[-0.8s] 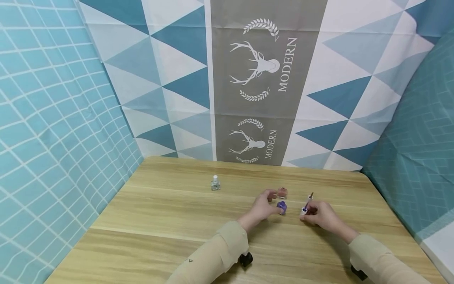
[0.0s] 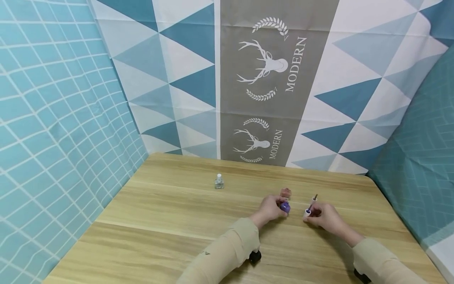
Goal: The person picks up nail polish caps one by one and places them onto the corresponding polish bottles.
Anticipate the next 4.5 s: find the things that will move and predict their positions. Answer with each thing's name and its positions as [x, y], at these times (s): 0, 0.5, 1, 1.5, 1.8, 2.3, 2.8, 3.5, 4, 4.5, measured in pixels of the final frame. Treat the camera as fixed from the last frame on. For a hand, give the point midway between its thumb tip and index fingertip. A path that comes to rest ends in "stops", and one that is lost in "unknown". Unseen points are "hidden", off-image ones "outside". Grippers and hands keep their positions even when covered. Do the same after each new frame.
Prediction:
purple nail polish bottle: [285, 207] [285, 207] [283, 204] [280, 200] [277, 198] [271, 189] [267, 187] [262, 191] [260, 199] [262, 201]
white cap with purple brush: [307, 214] [308, 214] [307, 211] [309, 204] [310, 199] [314, 188] [317, 179] [309, 174] [299, 181] [291, 184]
left hand: [285, 211] [283, 211] [281, 209] [278, 207] [276, 203] [270, 194] [267, 191] [261, 193] [258, 203] [260, 204]
right hand: [305, 220] [304, 220] [304, 218] [305, 210] [305, 206] [310, 194] [312, 186] [305, 181] [299, 186] [292, 187]

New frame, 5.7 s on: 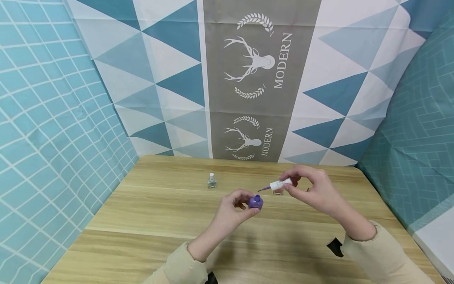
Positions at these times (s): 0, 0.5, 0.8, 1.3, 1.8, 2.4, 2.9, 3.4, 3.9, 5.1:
white cap with purple brush: [279, 185] [280, 186] [280, 187] [277, 189] [274, 191] [272, 193] [270, 191] [270, 189] [269, 189] [268, 186]
right hand: [280, 184] [280, 186] [279, 187] [276, 189] [272, 190] [269, 191] [266, 188] [265, 188] [265, 189] [263, 182]

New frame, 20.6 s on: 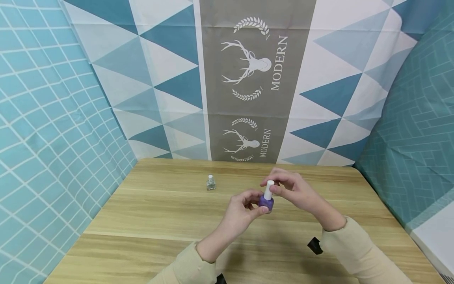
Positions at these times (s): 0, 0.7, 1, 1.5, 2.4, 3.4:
purple nail polish bottle: [266, 203] [265, 201] [265, 202] [255, 195] [211, 182] [191, 188]
white cap with purple brush: [269, 189] [268, 188] [267, 189] [255, 183] [207, 173] [188, 181]
left hand: [265, 204] [264, 202] [264, 203] [253, 196] [207, 183] [186, 189]
right hand: [262, 188] [261, 188] [260, 188] [275, 172] [306, 171] [309, 185]

